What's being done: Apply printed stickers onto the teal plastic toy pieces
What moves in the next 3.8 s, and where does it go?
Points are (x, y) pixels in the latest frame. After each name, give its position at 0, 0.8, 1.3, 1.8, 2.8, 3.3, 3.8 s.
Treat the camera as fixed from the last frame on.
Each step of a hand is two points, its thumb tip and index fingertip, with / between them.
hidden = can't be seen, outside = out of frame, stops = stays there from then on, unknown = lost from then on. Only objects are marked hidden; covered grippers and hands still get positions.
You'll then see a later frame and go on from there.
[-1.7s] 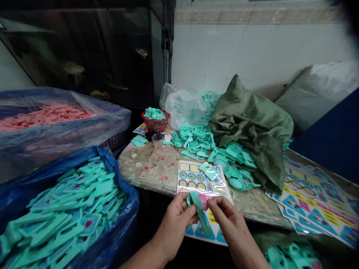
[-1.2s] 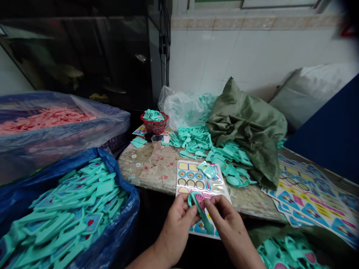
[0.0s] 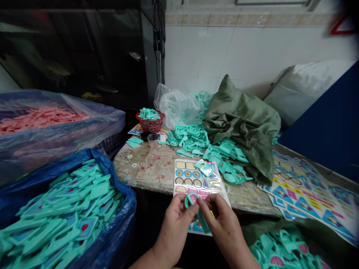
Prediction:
teal plastic toy piece with round head: (196, 208) (154, 170) stops
pink semicircle sticker: (194, 198) (164, 175) (152, 166) stops
left hand: (197, 201)/(197, 198) (154, 163)/(151, 158) (162, 195)/(167, 188) (167, 194)/(171, 189) (185, 183)/(182, 182) (184, 182)/(182, 181) (185, 184)/(186, 182)
right hand: (199, 201)/(204, 207) (215, 182)/(222, 192) (195, 161)/(194, 164) (188, 149)/(189, 154) (199, 186)/(200, 190) (193, 187)/(196, 188) (200, 187)/(205, 194)

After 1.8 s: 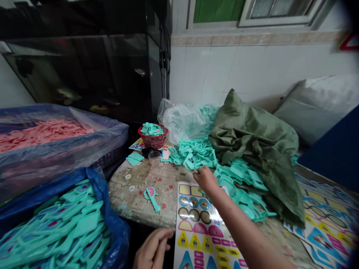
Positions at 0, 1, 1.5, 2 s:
teal plastic toy piece with round head: hidden (183, 228) (183, 226) (188, 237)
pink semicircle sticker: (200, 228) (200, 228) (198, 227) (207, 238)
left hand: (167, 238)/(172, 228) (190, 221)/(187, 217) (189, 219)/(187, 215) (190, 225)/(192, 220)
right hand: (194, 172)/(195, 177) (208, 222)/(209, 227) (200, 223)/(204, 224) (210, 233)/(218, 242)

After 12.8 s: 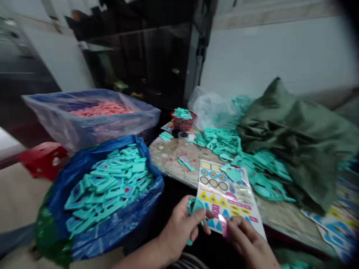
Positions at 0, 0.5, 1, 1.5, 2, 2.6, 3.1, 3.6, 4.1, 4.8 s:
teal plastic toy piece with round head: (195, 214) (204, 209) (197, 208) (212, 224) (209, 220) (213, 226) (213, 228) stops
pink semicircle sticker: (223, 225) (222, 218) (214, 218) (230, 222) (232, 222) (216, 220) stops
thin metal tool: hidden hidden (228, 222) (245, 228) (250, 227) (230, 221) (230, 222) (231, 224) (231, 223) (228, 227)
left hand: (207, 207)/(205, 208) (224, 217)/(214, 207) (212, 214)/(206, 207) (220, 212)/(224, 216) (213, 211)/(217, 211) (213, 214)/(216, 213) (214, 217)/(217, 215) (215, 219)/(217, 218) (215, 218)/(217, 217) (221, 226)/(215, 218)
right hand: (230, 222)/(232, 234) (230, 215)/(233, 227) (220, 218)/(220, 225) (233, 221)/(235, 236) (239, 222)/(233, 226) (221, 219)/(222, 230) (222, 219)/(227, 236) (222, 221)/(224, 232) (222, 220)/(232, 239) (221, 228)/(220, 228)

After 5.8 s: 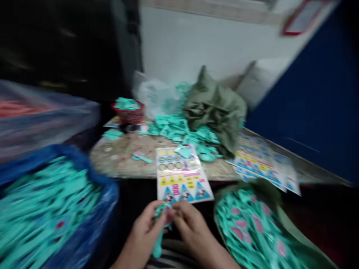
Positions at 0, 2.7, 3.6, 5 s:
left hand: (170, 214)/(169, 207) (168, 191)/(171, 198) (158, 190)/(159, 192) unknown
right hand: (172, 215)/(171, 218) (206, 190)/(201, 188) (211, 189)/(207, 185) (198, 151)/(198, 147)

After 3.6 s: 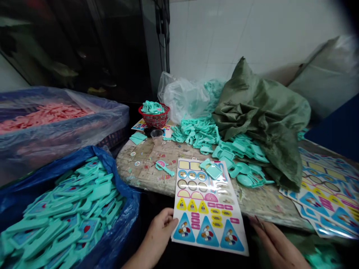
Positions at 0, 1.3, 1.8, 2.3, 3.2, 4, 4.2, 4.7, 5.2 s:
teal plastic toy piece with round head: hidden hidden hidden (217, 123) (192, 204) (194, 200) (194, 199) (208, 217) (208, 223)
pink semicircle sticker: (211, 198) (211, 198) (211, 198) (211, 198) (211, 198) (211, 198) (218, 195) (212, 208) (208, 215)
right hand: (254, 231)/(245, 220) (231, 168)/(231, 163) (206, 152)/(208, 150) (213, 128)/(215, 134) (219, 196)/(217, 198) (212, 195)/(220, 197) (220, 195)/(227, 203) (215, 204)/(221, 212) (214, 211)/(219, 217)

